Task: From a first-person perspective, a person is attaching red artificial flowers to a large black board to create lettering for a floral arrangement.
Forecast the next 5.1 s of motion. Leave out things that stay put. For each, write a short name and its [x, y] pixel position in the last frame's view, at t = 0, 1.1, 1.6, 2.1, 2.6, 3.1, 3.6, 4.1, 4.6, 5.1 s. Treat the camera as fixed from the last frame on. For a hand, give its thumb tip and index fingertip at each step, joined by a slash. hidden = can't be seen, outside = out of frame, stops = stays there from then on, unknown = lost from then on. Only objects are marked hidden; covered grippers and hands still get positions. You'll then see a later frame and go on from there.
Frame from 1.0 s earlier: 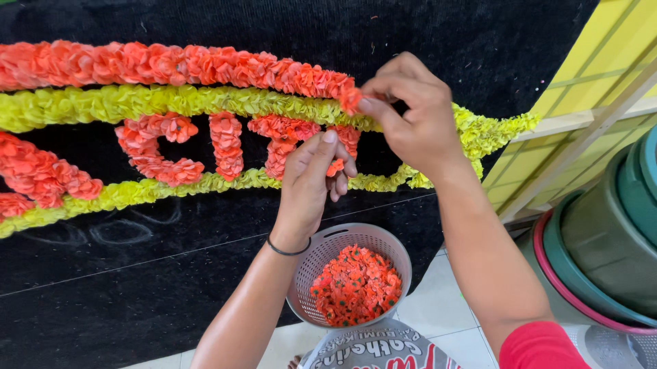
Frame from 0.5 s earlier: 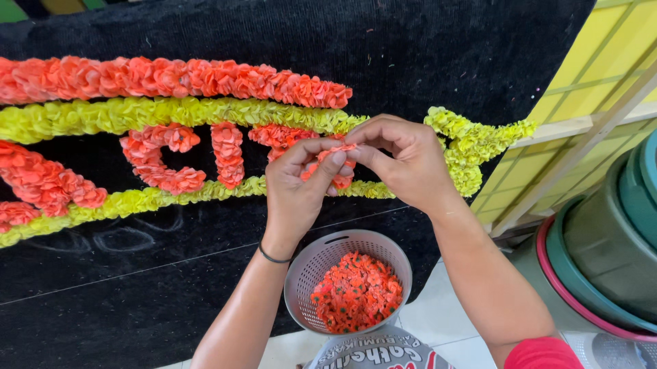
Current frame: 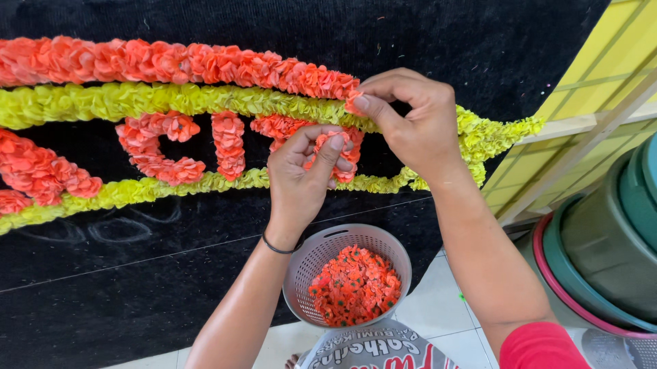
red artificial flower: hidden [371, 108] [365, 91] hidden hidden hidden hidden hidden hidden hidden
red artificial flower: hidden hidden hidden [370, 125] [367, 94] hidden hidden hidden hidden hidden
red artificial flower: hidden hidden hidden hidden [356, 179] [362, 146] [378, 96] [376, 105] hidden hidden
bunch of red artificial flowers: [330, 152] [331, 151] [333, 150] [343, 192] hidden hidden hidden hidden hidden hidden
left hand: [340, 144]/[341, 139] [341, 147]/[343, 133] [337, 147]/[342, 135] [361, 161]/[345, 109] [356, 182]/[368, 171] [348, 147]/[379, 157] [363, 218]/[376, 207] [368, 322]/[363, 288] [363, 301]/[361, 292] [343, 273]/[345, 267]
right hand: [355, 103]/[357, 107] [376, 101]/[375, 114] [363, 92]/[389, 90] [373, 122]/[373, 131] [366, 93]/[378, 102] [368, 146]/[365, 154] [378, 96]/[387, 104] [378, 106]/[385, 120] [361, 256]/[357, 253] [363, 269]/[358, 272]

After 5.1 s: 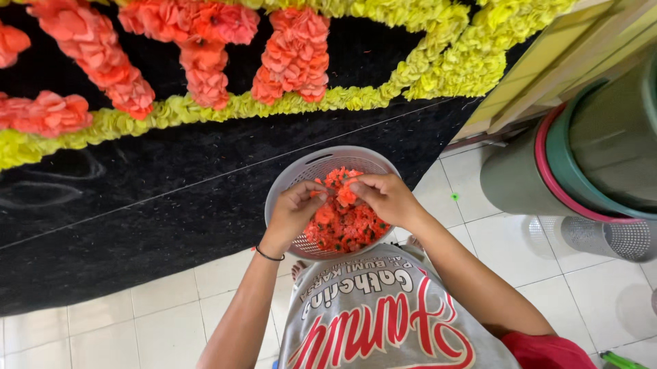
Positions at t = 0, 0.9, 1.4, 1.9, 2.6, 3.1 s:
red artificial flower: [349, 189] [371, 156] [353, 126] [351, 178] [391, 185] [379, 151]
bunch of red artificial flowers: [319, 201] [300, 185] [296, 150] [311, 193] [337, 207] [328, 187]
left hand: [329, 197]/[332, 190] [313, 192]/[313, 185] [314, 151]/[313, 142] [332, 191]/[330, 192] [356, 206]/[356, 218] [348, 184]/[351, 186]
right hand: [351, 191]/[346, 194] [377, 158]/[376, 145] [359, 124]/[351, 124] [348, 180]/[342, 123] [390, 188]/[395, 129] [375, 160]/[375, 151]

